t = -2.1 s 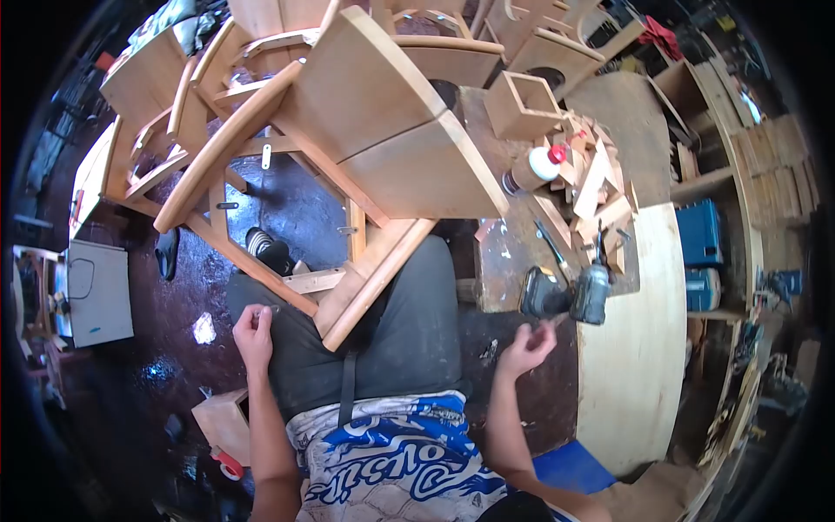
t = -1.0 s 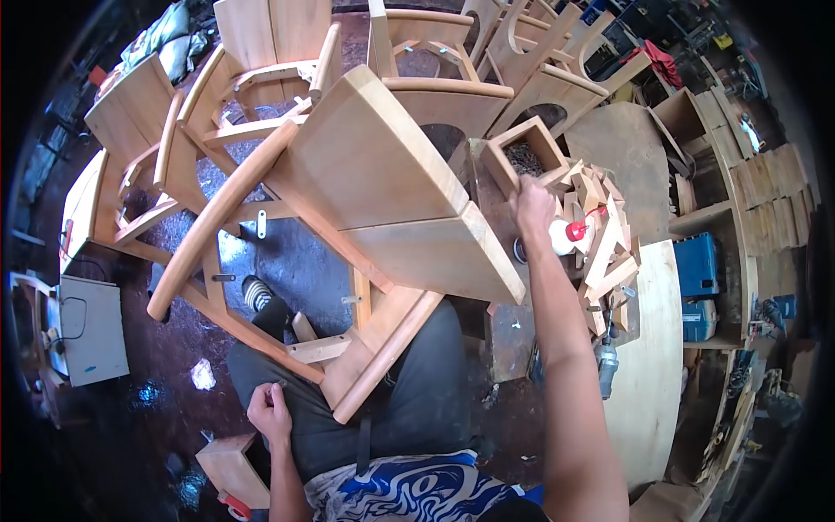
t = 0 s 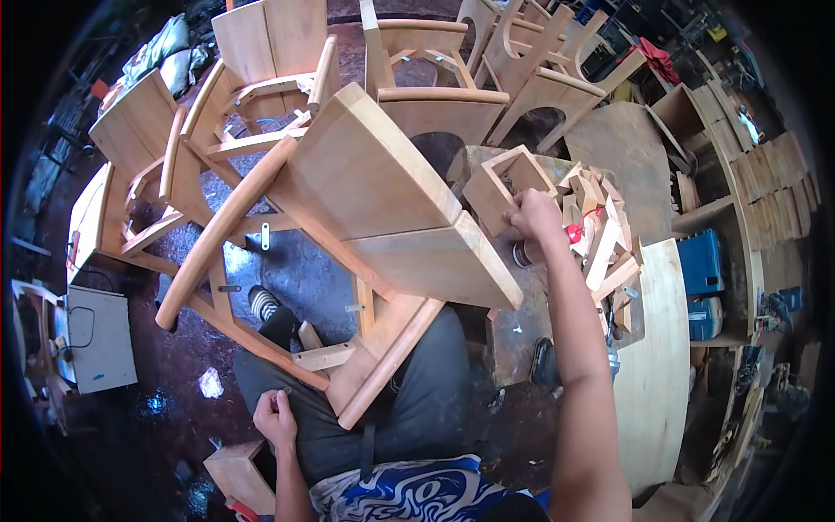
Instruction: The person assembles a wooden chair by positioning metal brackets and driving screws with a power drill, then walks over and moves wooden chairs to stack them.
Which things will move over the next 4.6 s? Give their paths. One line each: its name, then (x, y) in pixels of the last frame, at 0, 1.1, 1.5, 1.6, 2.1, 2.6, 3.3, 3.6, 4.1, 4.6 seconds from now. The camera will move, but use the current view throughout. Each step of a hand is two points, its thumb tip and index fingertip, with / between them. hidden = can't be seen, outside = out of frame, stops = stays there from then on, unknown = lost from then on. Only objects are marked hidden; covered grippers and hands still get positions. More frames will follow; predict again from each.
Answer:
square wooden screw box: (509, 191) (503, 192) (501, 190) (501, 190) (504, 190) (504, 188) (514, 182) (510, 187) (517, 161) (533, 150)
right hand: (517, 214)/(518, 206) (512, 172)/(511, 176) (521, 171)/(519, 169) (522, 171)/(522, 169) (527, 177)/(528, 174) (541, 165)/(540, 167) (540, 166)/(545, 165) (534, 172)/(540, 170) (548, 155)/(553, 154) (568, 143)/(572, 141)

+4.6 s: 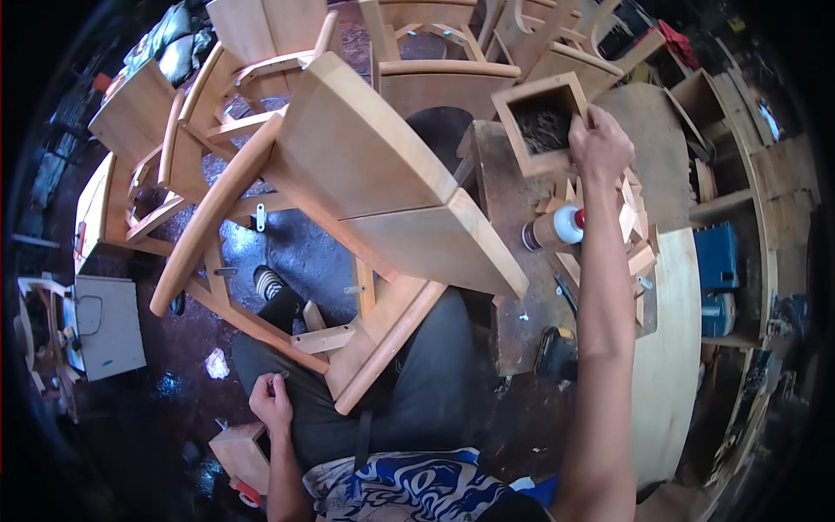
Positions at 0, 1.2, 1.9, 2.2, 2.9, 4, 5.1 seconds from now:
square wooden screw box: (543, 124) (516, 143) (523, 148) stops
glue bottle with red cap: (556, 227) (556, 227) (556, 227) (565, 230) (567, 274) (541, 208) (541, 208)
right hand: (581, 117)/(586, 115) (549, 131)/(552, 123) (633, 180)/(631, 178) (570, 247)/(576, 212) (584, 289)/(582, 254) (579, 233)/(574, 204) (570, 202)/(568, 195)

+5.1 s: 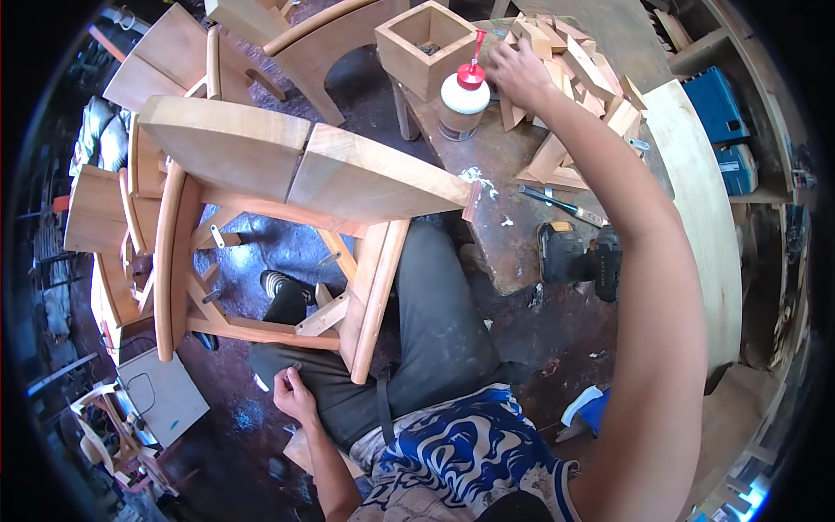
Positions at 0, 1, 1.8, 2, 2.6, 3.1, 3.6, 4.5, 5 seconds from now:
left hand: (288, 368)/(292, 374) (288, 367)/(291, 372) (288, 367)/(291, 371) (286, 367)/(288, 369) (282, 368)/(285, 372) (285, 373)/(288, 374) (289, 384)/(291, 383) stops
right hand: (507, 81)/(503, 74) (543, 62)/(540, 60) (507, 70)/(511, 72) (505, 62)/(511, 61) (521, 65)/(521, 55) (583, 44)/(586, 47) (609, 136)/(602, 136) (609, 146)/(599, 153) (616, 265)/(613, 237)

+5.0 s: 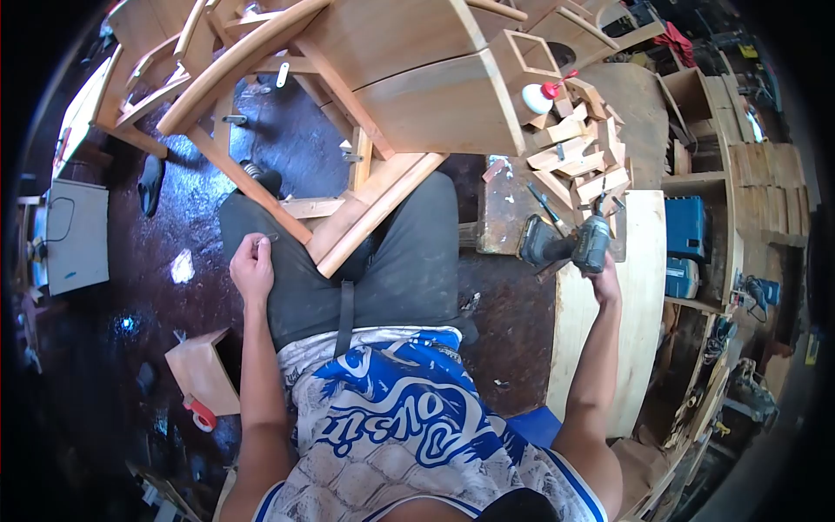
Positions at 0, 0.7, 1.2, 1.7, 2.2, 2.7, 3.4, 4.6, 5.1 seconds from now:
cordless power drill: (569, 245) (568, 242) (567, 243) (567, 243) (567, 243) (567, 243) (581, 254) (381, 200) (365, 205)
small flat metal bracket: (271, 238) (313, 204) (314, 200) (313, 205) hidden hidden (314, 205) stops
left hand: (264, 239)/(264, 239) (308, 196)/(311, 196) (310, 195)/(313, 194) (311, 195)/(314, 196) (313, 193)/(314, 193) (311, 196)/(315, 197) (310, 196)/(315, 197) (310, 221)/(329, 220) (312, 220)/(335, 218)
right hand: (582, 261)/(584, 243) (557, 234)/(566, 232) (557, 235)/(568, 233) (557, 235)/(569, 233) (555, 236)/(569, 232) (557, 234)/(570, 232) (572, 249)/(577, 244) (373, 215)/(361, 196) (359, 218)/(344, 205)

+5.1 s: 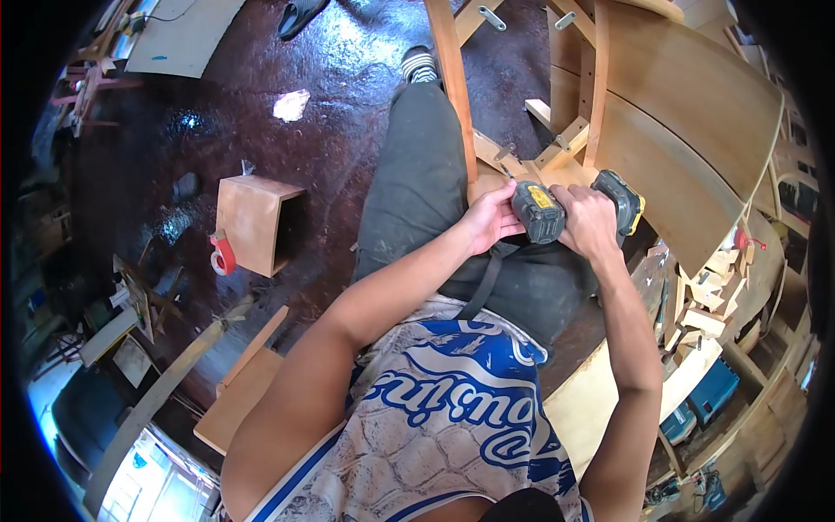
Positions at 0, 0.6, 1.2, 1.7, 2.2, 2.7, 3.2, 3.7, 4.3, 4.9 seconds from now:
cordless power drill: (571, 209) (566, 199) (563, 193) (562, 191) (562, 188) (560, 190) (558, 196) (556, 204) stops
left hand: (511, 178)/(528, 190) (503, 172)/(523, 184) (500, 169)/(521, 183) (498, 167)/(520, 181) (497, 166)/(518, 179) (497, 168)/(518, 182) (498, 173)/(519, 186) (498, 176)/(510, 174) (505, 178)/(500, 163) (503, 174)/(497, 163)
right hand: (560, 217)/(557, 194) (549, 210)/(547, 186) (546, 205)/(544, 182) (542, 200)/(541, 180) (541, 200)/(539, 176) (552, 207)/(542, 179) (552, 218)/(540, 185) (548, 224)/(540, 190) (550, 227)/(543, 195) (546, 219)/(542, 192)

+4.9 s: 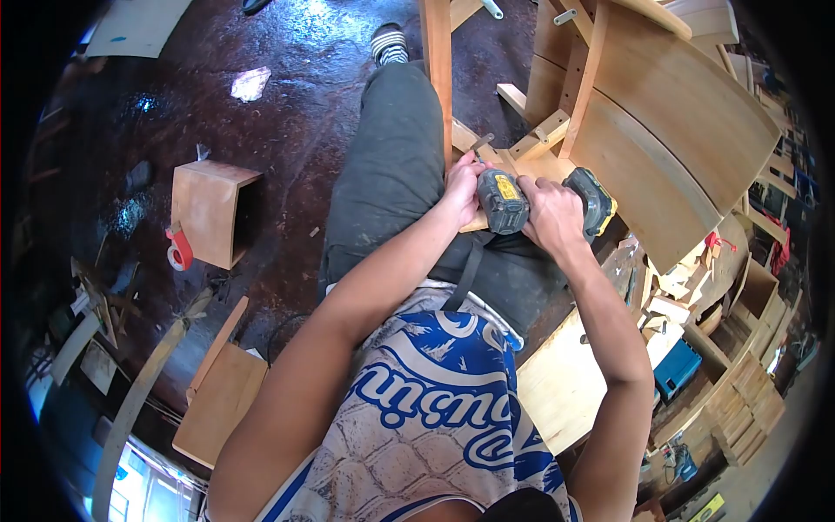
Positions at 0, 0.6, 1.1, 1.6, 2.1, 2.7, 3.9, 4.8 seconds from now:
left hand: (481, 164)/(473, 151) (479, 164)/(478, 153) (494, 177)/(506, 190) (493, 178)/(505, 193) (495, 179)/(507, 194) (495, 180)/(506, 191) (493, 139)/(486, 126) (487, 137)/(488, 133)

